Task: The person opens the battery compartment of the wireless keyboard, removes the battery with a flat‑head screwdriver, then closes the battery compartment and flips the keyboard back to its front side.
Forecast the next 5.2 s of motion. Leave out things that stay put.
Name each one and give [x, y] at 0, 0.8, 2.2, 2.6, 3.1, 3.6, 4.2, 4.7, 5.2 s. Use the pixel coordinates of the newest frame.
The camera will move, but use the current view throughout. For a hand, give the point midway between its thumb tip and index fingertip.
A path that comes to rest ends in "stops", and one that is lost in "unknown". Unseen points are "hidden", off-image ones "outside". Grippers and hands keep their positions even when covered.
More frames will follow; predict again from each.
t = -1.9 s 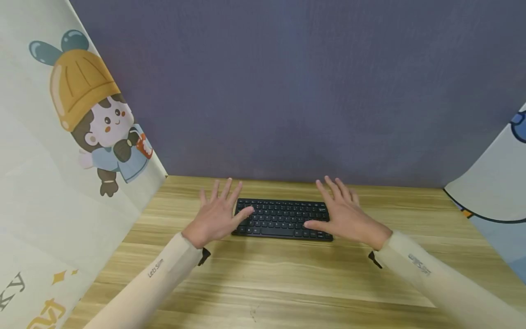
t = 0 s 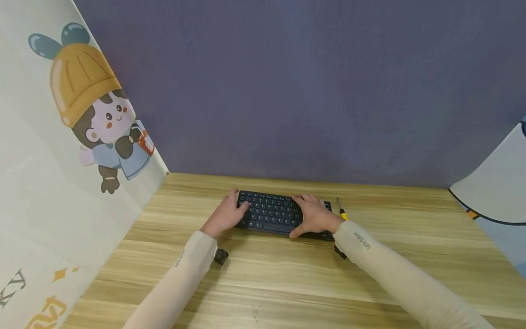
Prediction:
black wireless keyboard: [284, 216] [273, 200] [276, 199] [278, 199] [282, 201] [288, 201] [291, 200] [291, 204] [295, 204]
left hand: [244, 196] [235, 168] [262, 168] [268, 168] [273, 168] [281, 169] [291, 170] [289, 177] [295, 186]
right hand: [292, 216] [285, 207] [285, 198] [285, 192] [286, 180] [290, 177] [300, 172] [306, 169] [312, 164]

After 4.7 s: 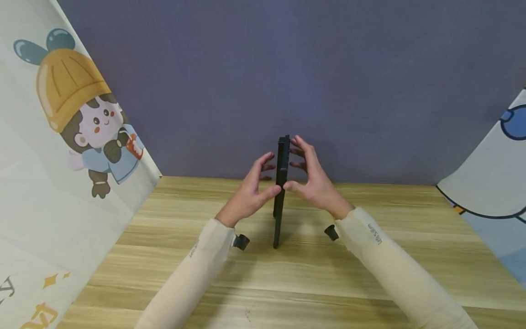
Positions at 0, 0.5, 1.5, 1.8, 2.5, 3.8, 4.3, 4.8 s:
black wireless keyboard: [281, 190] [285, 191] [302, 193] [295, 201] [275, 216] stops
left hand: [278, 167] [284, 177] [291, 206] [279, 211] [261, 220] [246, 214] [243, 216] [243, 217]
right hand: [293, 158] [298, 153] [334, 161] [333, 178] [315, 210] [302, 203] [296, 202] [297, 202]

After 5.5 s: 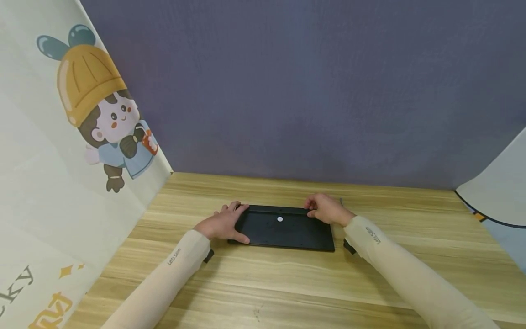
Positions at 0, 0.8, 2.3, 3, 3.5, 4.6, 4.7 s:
yellow-handled screwdriver: [351, 230] [351, 230] [351, 230] [348, 214] [351, 207] [330, 187] [327, 187]
black battery cover: [310, 212] [309, 212] [309, 200] stops
right hand: [309, 213] [310, 213] [335, 202] [353, 224] [361, 212] [336, 182] [333, 183]

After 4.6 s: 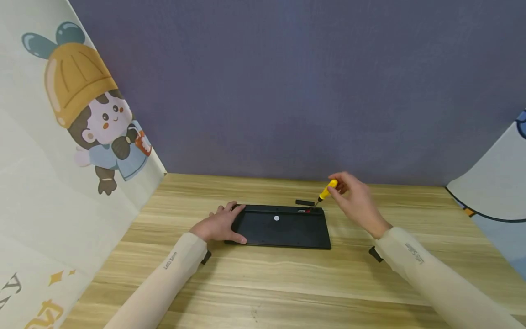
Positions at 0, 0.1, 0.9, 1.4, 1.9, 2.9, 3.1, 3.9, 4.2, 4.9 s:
yellow-handled screwdriver: [325, 193] [323, 193] [328, 195] [337, 201] [338, 203] [346, 209] [344, 214] [345, 220] [345, 212] [345, 212]
right hand: [332, 185] [329, 185] [338, 188] [351, 200] [352, 204] [360, 219] [355, 225] [350, 226] [343, 220] [323, 226]

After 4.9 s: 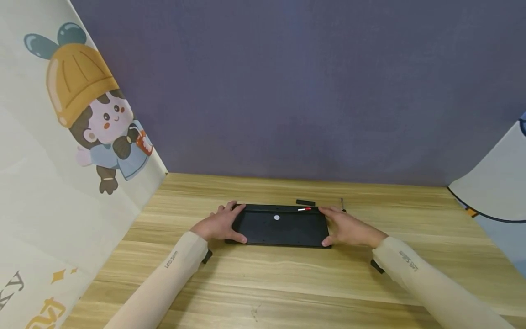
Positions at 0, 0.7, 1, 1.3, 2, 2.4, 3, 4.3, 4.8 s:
small red and silver battery: [305, 209] [305, 209] [305, 209] [305, 209] [307, 209] [308, 209] [307, 208] [242, 188] hidden
left hand: [248, 223] [281, 220] [300, 214] [311, 216] [312, 213] [311, 212] [310, 211] [247, 191] [241, 197]

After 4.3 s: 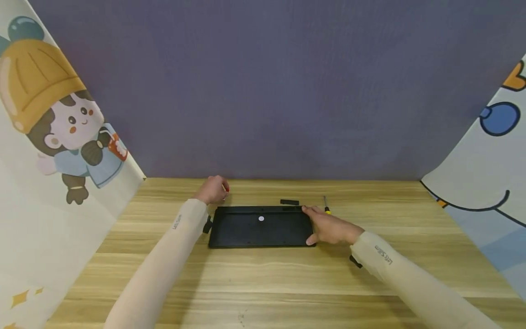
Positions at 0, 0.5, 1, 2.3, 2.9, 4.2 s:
black wireless keyboard: [262, 227] [261, 228] [261, 228] [262, 228] [276, 210] [279, 205]
black battery cover: [289, 202] [289, 202] [289, 202] [289, 202] [289, 202] [295, 182]
left hand: [230, 193] [224, 199] [225, 199] [227, 213] [239, 214] [243, 209]
right hand: [306, 225] [306, 226] [306, 226] [307, 226] [317, 204] [304, 180]

